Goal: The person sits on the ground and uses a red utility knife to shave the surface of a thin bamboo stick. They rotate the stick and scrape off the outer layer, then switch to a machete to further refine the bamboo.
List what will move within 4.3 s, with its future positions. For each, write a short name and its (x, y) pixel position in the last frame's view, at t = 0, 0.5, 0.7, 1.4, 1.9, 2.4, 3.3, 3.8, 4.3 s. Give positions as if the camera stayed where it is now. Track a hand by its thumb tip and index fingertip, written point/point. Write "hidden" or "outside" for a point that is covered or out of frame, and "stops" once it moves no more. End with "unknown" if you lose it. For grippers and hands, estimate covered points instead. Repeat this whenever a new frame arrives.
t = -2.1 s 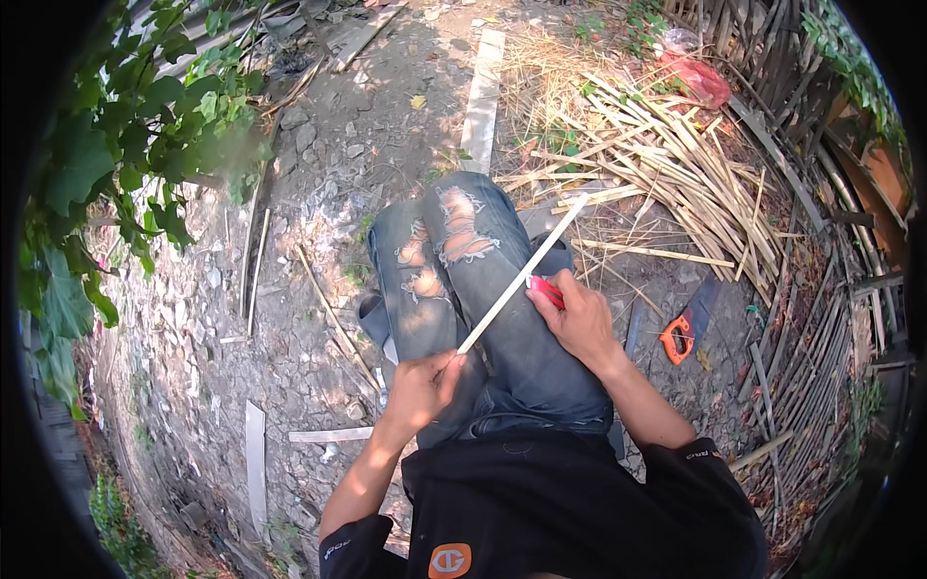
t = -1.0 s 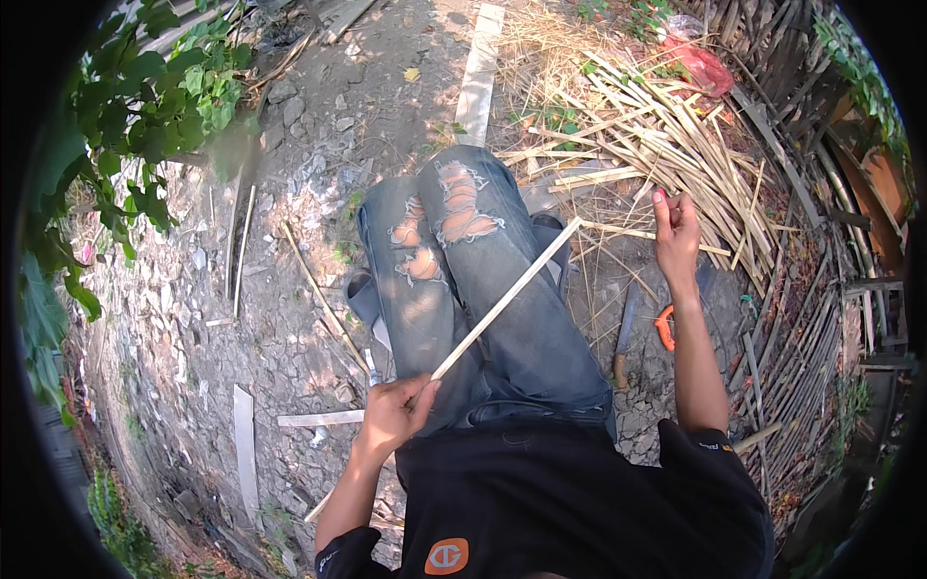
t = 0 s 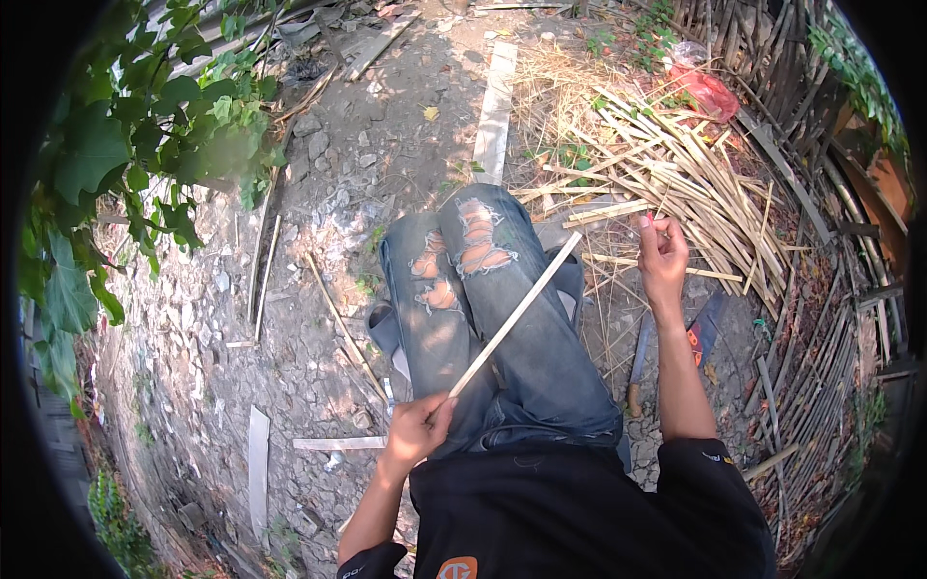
thin bamboo stick: (487, 350) (476, 348) (447, 327) (474, 362) (462, 342) (448, 346) (478, 374) (462, 358) (457, 354)
red utility knife: (653, 223) (532, 270) (494, 298) (627, 153) (492, 311) (504, 298) (537, 175) (499, 261) (479, 348)
left hand: (452, 403)/(448, 403) (466, 393)/(478, 354) (449, 358)/(451, 316) (456, 403)/(472, 364) (451, 368)/(471, 334) (429, 378)/(447, 336) (454, 405)/(475, 358) (442, 394)/(459, 348) (439, 395)/(454, 350)
right hand: (642, 221)/(645, 235) (490, 272)/(502, 286) (474, 304)/(505, 308) (612, 146)/(615, 182) (480, 319)/(511, 311) (487, 312)/(520, 312) (527, 186)/(551, 214) (484, 277)/(516, 273) (471, 353)/(505, 327)

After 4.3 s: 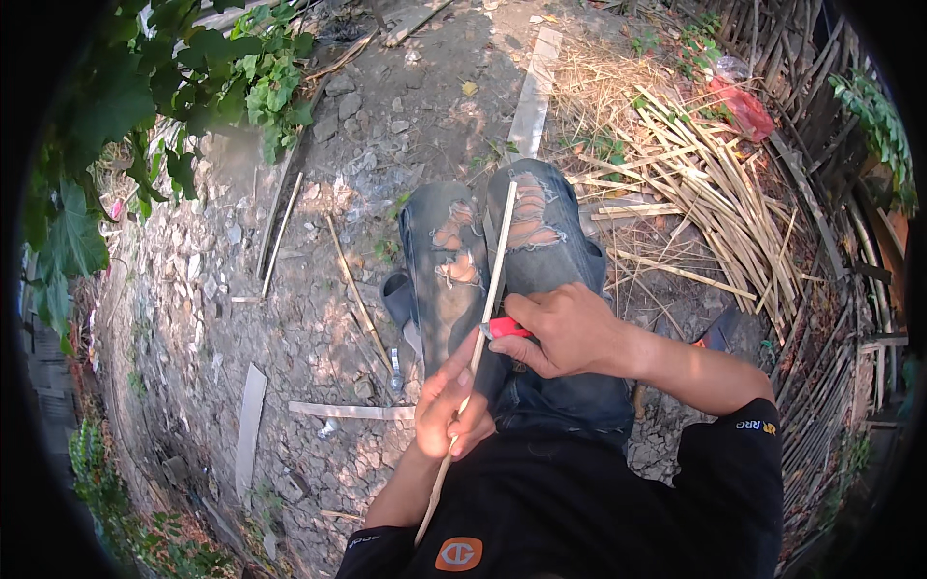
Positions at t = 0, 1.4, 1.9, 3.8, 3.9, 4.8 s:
thin bamboo stick: (482, 333) (473, 300) (482, 310) (470, 318) (470, 314) (487, 254)
red utility knife: (507, 329) (501, 275) (529, 206) (539, 180) (535, 181) (605, 148)
left hand: (460, 374)/(479, 328) (466, 351)/(474, 313) (465, 362)/(479, 324) (449, 386)/(455, 348) (450, 385)/(454, 347) (423, 360)/(432, 336)
right hand: (499, 333)/(535, 310) (483, 288)/(516, 277) (505, 223)/(528, 223) (514, 186)/(541, 193) (514, 182)/(542, 188) (556, 140)/(554, 147)

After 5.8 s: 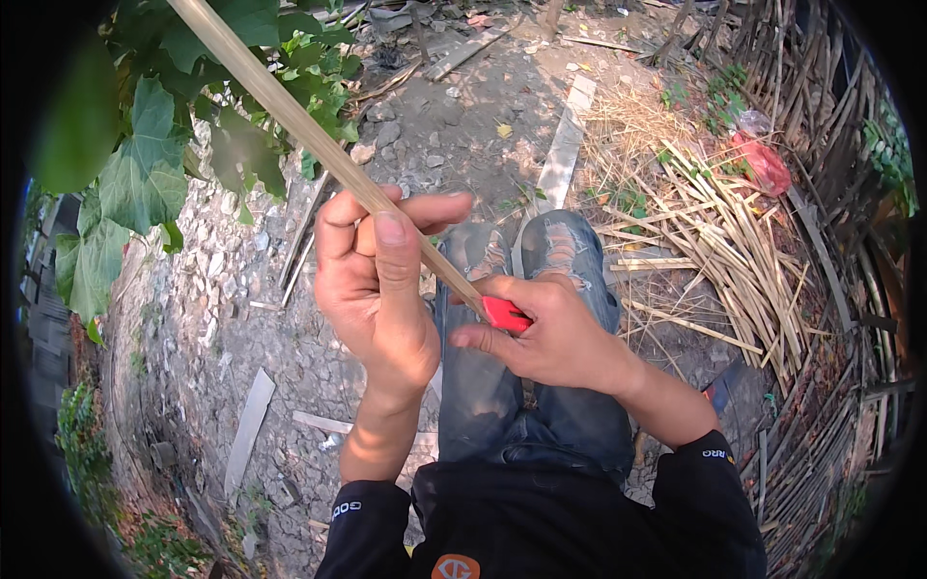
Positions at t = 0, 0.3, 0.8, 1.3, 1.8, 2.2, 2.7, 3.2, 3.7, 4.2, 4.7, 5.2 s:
thin bamboo stick: (340, 166) (469, 100) (598, 112) (532, 204) (565, 351) (564, 338) (546, 278) (544, 296) (502, 291) (552, 293) (541, 337) (522, 306)
red utility knife: (505, 314) (622, 248) (714, 258) (708, 291) (710, 256) (691, 231) (561, 331) (550, 319) (744, 195) (555, 325) (659, 196) (708, 227)
left hand: (398, 217)/(379, 184) (349, 261)/(235, 224) (446, 352)/(447, 317) (459, 340)/(451, 295) (509, 390)/(510, 340) (526, 379)/(536, 352) (524, 336)/(534, 308) (519, 348)/(530, 319) (469, 363)/(483, 339) (533, 339)/(543, 308) (496, 396)/(511, 369) (484, 370)/(501, 348)
right hand: (466, 333)/(472, 293) (617, 246)/(626, 248) (697, 262)/(702, 267) (705, 293)/(710, 290) (714, 258)/(714, 248) (680, 235)/(704, 187) (546, 337)/(572, 335) (539, 329)/(568, 313) (736, 202)/(723, 210) (547, 334)/(572, 330) (663, 198)/(670, 218) (711, 222)/(708, 251)

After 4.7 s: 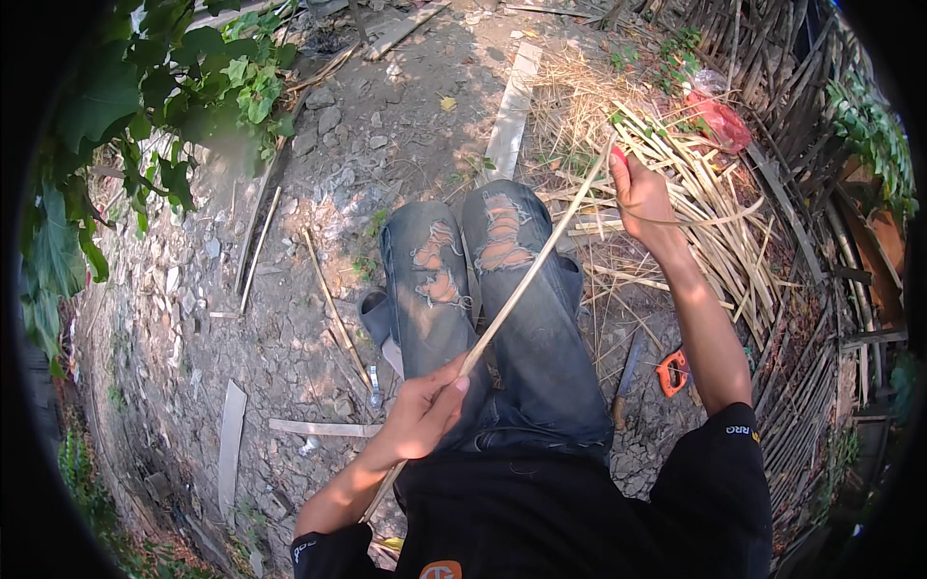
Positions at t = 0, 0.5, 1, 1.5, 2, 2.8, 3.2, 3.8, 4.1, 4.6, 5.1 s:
thin bamboo stick: (503, 314) (479, 283) (504, 279) (479, 348) (526, 302) (516, 319) (462, 396) (486, 293) (480, 301) (526, 323) (503, 350)
red utility knife: (618, 156) (674, 186) (513, 318) (711, 168) (606, 249) (522, 338) (733, 208) (527, 423) (669, 272) (552, 330) (574, 297)
left hand: (462, 382)/(475, 351) (446, 355)/(462, 329) (490, 332)/(494, 292) (441, 416)/(446, 383) (502, 348)/(514, 339) (501, 350)/(495, 362) (396, 466)/(387, 474) (452, 345)/(463, 368) (457, 347)/(464, 360) (522, 338)/(519, 330) (485, 382)/(482, 371)
right hand: (623, 158)/(631, 178) (677, 180)/(675, 210) (506, 331)/(529, 323) (706, 167)/(703, 184) (602, 245)/(610, 259) (520, 339)/(548, 336) (722, 204)/(721, 221) (537, 430)/(537, 404) (640, 281)/(647, 278) (544, 339)/(564, 339) (578, 295)/(594, 305)

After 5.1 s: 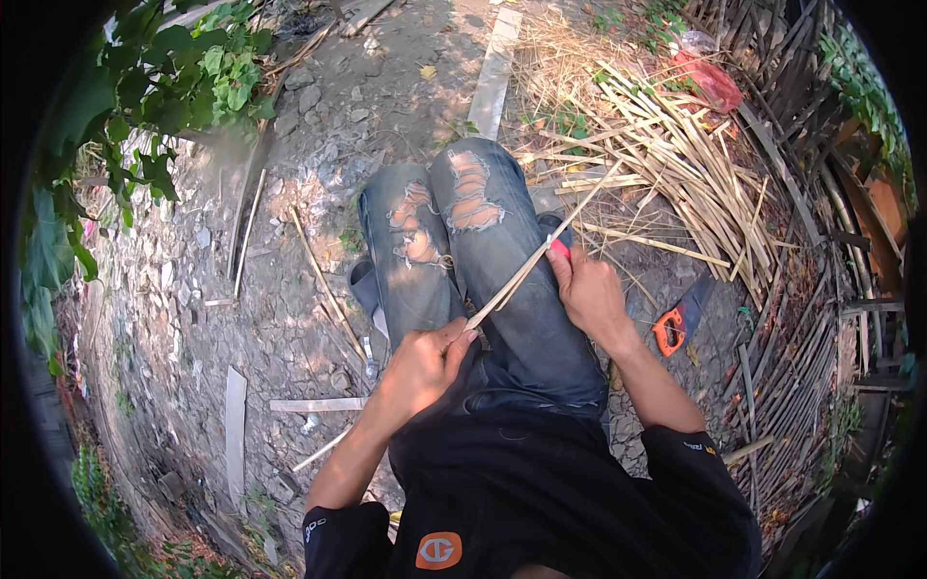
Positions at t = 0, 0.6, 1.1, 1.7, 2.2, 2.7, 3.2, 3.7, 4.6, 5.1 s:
thin bamboo stick: (487, 308) (480, 277) (509, 266) (490, 296) (498, 279) (518, 266) (499, 285) (470, 318) (509, 265) (507, 269)
red utility knife: (559, 252) (699, 182) (554, 267) (548, 250) (634, 209) (539, 281) (527, 283) (617, 173) (537, 272) (527, 274)
left hand: (469, 342)/(467, 331) (456, 319)/(452, 316) (495, 297)/(491, 279) (463, 348)/(461, 333) (480, 317)/(480, 313) (510, 285)/(505, 289) (480, 317)/(475, 316) (420, 387)/(415, 387) (495, 292)/(488, 278) (499, 294)/(495, 278)
right hand: (563, 250)/(581, 260) (694, 179)/(688, 210) (541, 268)/(561, 279) (544, 246)/(565, 260) (624, 209)/(630, 227) (526, 283)/(550, 296) (517, 283)/(543, 293) (635, 166)/(637, 199) (524, 276)/(552, 284) (515, 279)/(544, 290)

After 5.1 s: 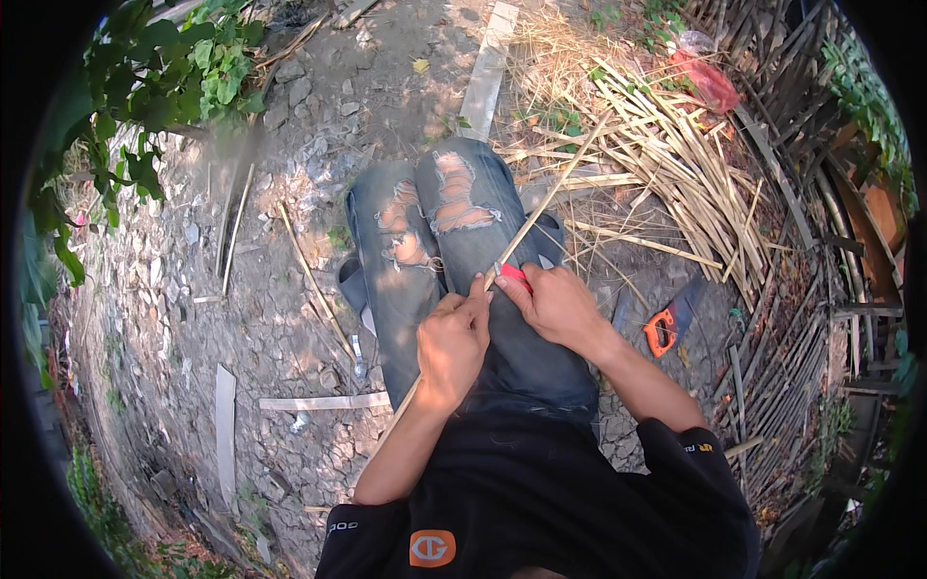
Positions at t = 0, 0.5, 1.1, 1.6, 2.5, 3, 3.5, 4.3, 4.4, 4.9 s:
thin bamboo stick: (494, 272) (440, 339) (495, 287) (476, 301) (505, 275) (465, 317) (438, 332) (469, 322) (478, 312) (471, 313)
red utility knife: (514, 276) (701, 192) (538, 285) (512, 287) (522, 288) (596, 204) (658, 194) (584, 241) (553, 274) (566, 226)
left hand: (486, 298)/(482, 282) (392, 406)/(390, 385) (481, 315)/(474, 296) (456, 343)/(452, 323) (492, 302)/(491, 302) (438, 357)/(435, 346) (384, 393)/(386, 384) (475, 319)/(479, 327) (484, 307)/(485, 323) (475, 309)/(473, 334)
right hand: (502, 282)/(532, 293) (693, 184)/(685, 218) (531, 281)/(554, 288) (501, 293)/(532, 297) (511, 291)/(541, 302) (583, 204)/(597, 227) (646, 186)/(640, 211) (546, 234)/(566, 227) (524, 280)/(541, 276) (559, 224)/(575, 235)

